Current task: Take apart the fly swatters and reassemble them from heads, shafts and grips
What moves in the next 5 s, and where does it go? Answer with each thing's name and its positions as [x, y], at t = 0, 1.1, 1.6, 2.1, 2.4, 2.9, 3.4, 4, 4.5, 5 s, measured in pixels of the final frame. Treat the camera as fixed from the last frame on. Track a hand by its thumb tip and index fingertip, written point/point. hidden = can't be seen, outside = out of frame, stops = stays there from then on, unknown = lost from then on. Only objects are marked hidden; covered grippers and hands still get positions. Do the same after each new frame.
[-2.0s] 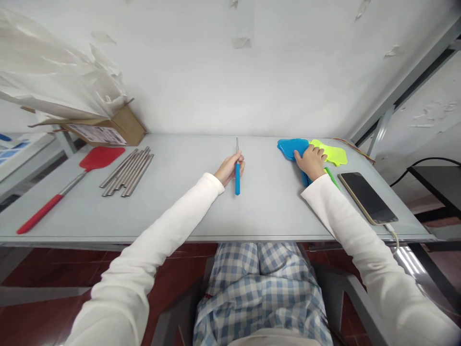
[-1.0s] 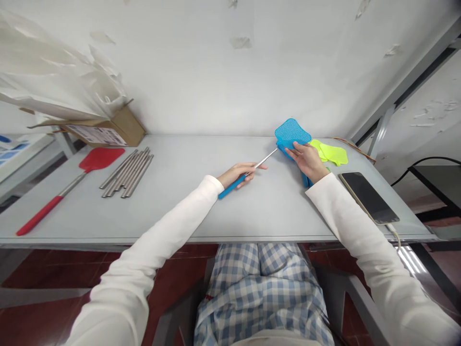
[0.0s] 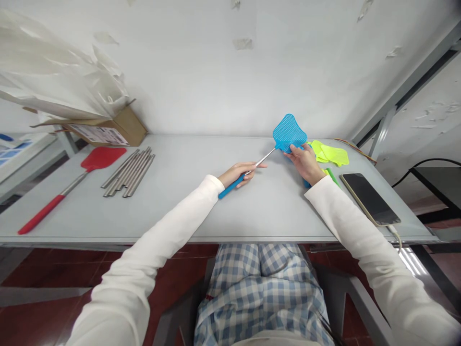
metal shaft with blue grip: [247, 174] [243, 175] [188, 177] [173, 180] [165, 183] stops
blue swatter head: [289, 134] [277, 136] [199, 134] [186, 145] [179, 148] stops
metal shaft: hidden hidden hidden hidden hidden hidden [140, 166] [236, 157] [232, 158] [231, 156]
blue grip: hidden hidden [304, 172] [304, 172] [301, 173] [295, 177] [276, 172] [269, 168] [268, 164] [271, 161]
left hand: [257, 166]/[267, 168] [255, 161]/[266, 165] [197, 166]/[193, 159] [179, 171]/[179, 166] [160, 171]/[156, 165] unknown
right hand: [288, 145]/[296, 143] [275, 150]/[281, 152] [268, 161]/[268, 161] [267, 164]/[266, 165] [286, 161]/[284, 161] [288, 170]/[285, 168] [283, 166]/[287, 162] [267, 172]/[269, 172] [270, 166]/[262, 163] [270, 164]/[262, 161]

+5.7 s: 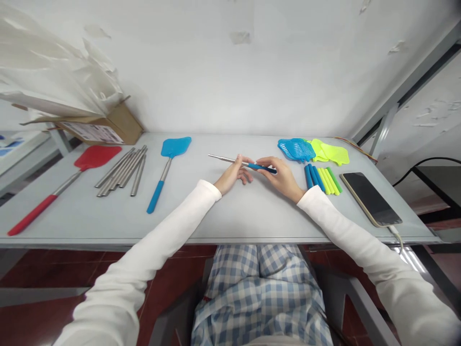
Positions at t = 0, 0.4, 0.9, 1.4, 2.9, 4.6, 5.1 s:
metal shaft: [230, 161] [234, 162] [238, 153] [251, 156] [253, 160] [186, 165] [180, 173]
blue grip: [262, 168] [265, 176] [237, 181] [229, 170] hidden hidden [172, 195]
blue swatter head: [296, 149] [296, 149] [294, 147] hidden [284, 141] [190, 145] [188, 150]
left hand: [244, 153]/[252, 164] [256, 165]/[256, 173] [247, 158]/[241, 170] [247, 163]/[244, 164] [242, 167]/[246, 170] [185, 174]/[179, 165] [178, 188]/[172, 180]
right hand: [258, 171]/[256, 164] [265, 162]/[264, 163] [298, 156]/[311, 148] unknown

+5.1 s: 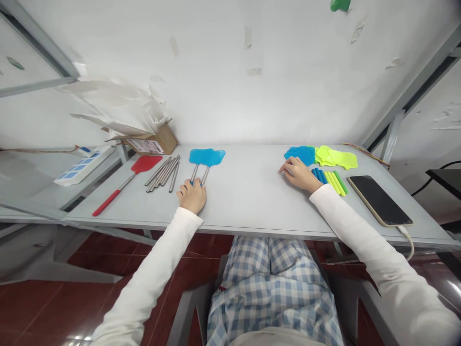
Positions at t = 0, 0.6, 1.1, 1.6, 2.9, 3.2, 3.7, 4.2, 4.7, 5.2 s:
metal shaft: [174, 176] [174, 171] [180, 174] [245, 163] [248, 162] [247, 159] [251, 146] [271, 153] [266, 155] [269, 161]
blue grip: hidden hidden [307, 176] [305, 171] [277, 169] [275, 171] [268, 166] [251, 165] [249, 166] [251, 170]
left hand: [203, 187]/[198, 181] [181, 178]/[179, 174] [176, 178]/[176, 173] [244, 168]/[247, 168] [268, 166]/[264, 165] [253, 154]/[259, 158] [268, 161]/[269, 164] [258, 162]/[260, 160] [256, 166]/[256, 159] [260, 166]/[262, 165]
right hand: [286, 171]/[280, 173] [299, 167]/[296, 167] [309, 179]/[305, 175] [308, 180]/[301, 174] [276, 170]/[273, 168] [272, 172]/[270, 170] [270, 172]/[269, 169] [292, 163]/[306, 152] [296, 164]/[310, 154] [300, 153]/[301, 148]

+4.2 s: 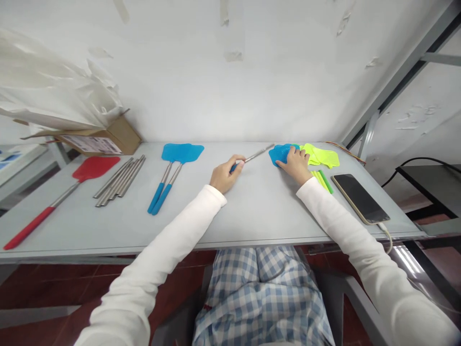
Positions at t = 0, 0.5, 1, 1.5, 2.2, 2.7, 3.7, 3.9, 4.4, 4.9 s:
metal shaft: [257, 154] [250, 157] [255, 163] [255, 160] [256, 162] [257, 161] [256, 162] [256, 160] [207, 169] [194, 167]
blue swatter head: [284, 154] [284, 155] [284, 149] [287, 140] [283, 142] [284, 142] [286, 141] [287, 135] [224, 140] [200, 150]
left hand: [242, 164]/[245, 161] [240, 167]/[240, 159] [245, 168]/[247, 166] [244, 168]/[245, 170] [245, 169]/[247, 171] [245, 169]/[246, 171] [247, 170]/[247, 171] [250, 169]/[249, 167] [207, 176]/[206, 174] [196, 176]/[192, 170]
right hand: [278, 162]/[291, 150] [282, 163]/[296, 153] [286, 152]/[287, 146] [283, 147]/[287, 144] [278, 149]/[281, 142] [279, 150]/[283, 143] [276, 152]/[276, 150] [276, 148]/[276, 155] [283, 149]/[285, 148] [300, 168]/[299, 165]

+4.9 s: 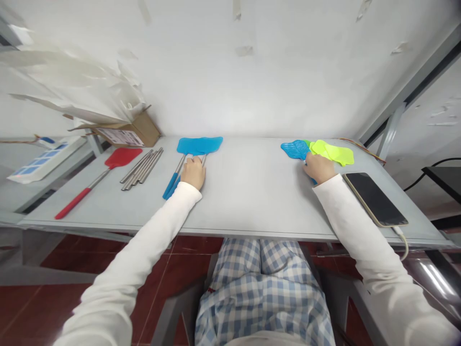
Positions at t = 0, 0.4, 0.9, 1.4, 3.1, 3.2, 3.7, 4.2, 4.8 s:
metal shaft: [204, 161] [194, 171] [201, 171] [206, 161] [204, 166] stops
blue grip: hidden [176, 193] [186, 186] [197, 179] [192, 189] stops
blue swatter head: [210, 144] [211, 152] [214, 153] [216, 143] [217, 148] stops
metal shaft: hidden hidden hidden hidden [154, 164] [155, 163] [208, 163] [187, 161] [180, 164]
blue grip: hidden hidden hidden hidden [282, 170] [283, 170] [276, 168] [250, 191] [256, 178]
left hand: [205, 169]/[202, 163] [167, 168]/[168, 167] [196, 179]/[202, 176] [199, 184]/[202, 176] unknown
right hand: [308, 165]/[308, 162] [288, 170]/[286, 167] [292, 168]/[294, 166] [291, 169]/[292, 168] [279, 172]/[278, 163] [280, 173]/[282, 165] [275, 169]/[274, 165] [250, 194]/[251, 193] [254, 182]/[254, 179]

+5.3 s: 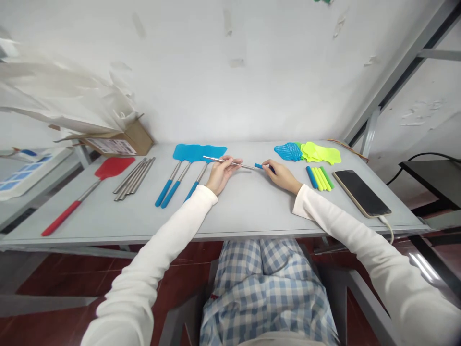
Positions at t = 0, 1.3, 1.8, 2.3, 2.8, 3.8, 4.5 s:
metal shaft: [228, 163] [229, 159] [254, 144] [255, 164] [253, 160] [251, 156] [249, 155]
blue grip: [262, 167] [257, 170] [237, 174] [235, 166] stops
blue swatter head: [288, 151] [288, 151] [288, 151] [282, 149] [277, 143] [277, 142] [275, 140]
left hand: [235, 158]/[231, 159] [248, 164]/[254, 164] [253, 159]/[252, 166] [245, 166]/[247, 164] [243, 163]/[242, 165] [242, 162]/[241, 164] [240, 160]/[241, 165]
right hand: [263, 168]/[261, 168] [260, 165]/[257, 165] [281, 154]/[294, 144] [283, 152]/[295, 141] [278, 144]/[281, 147] [275, 146]/[276, 147] [272, 148]/[273, 146]

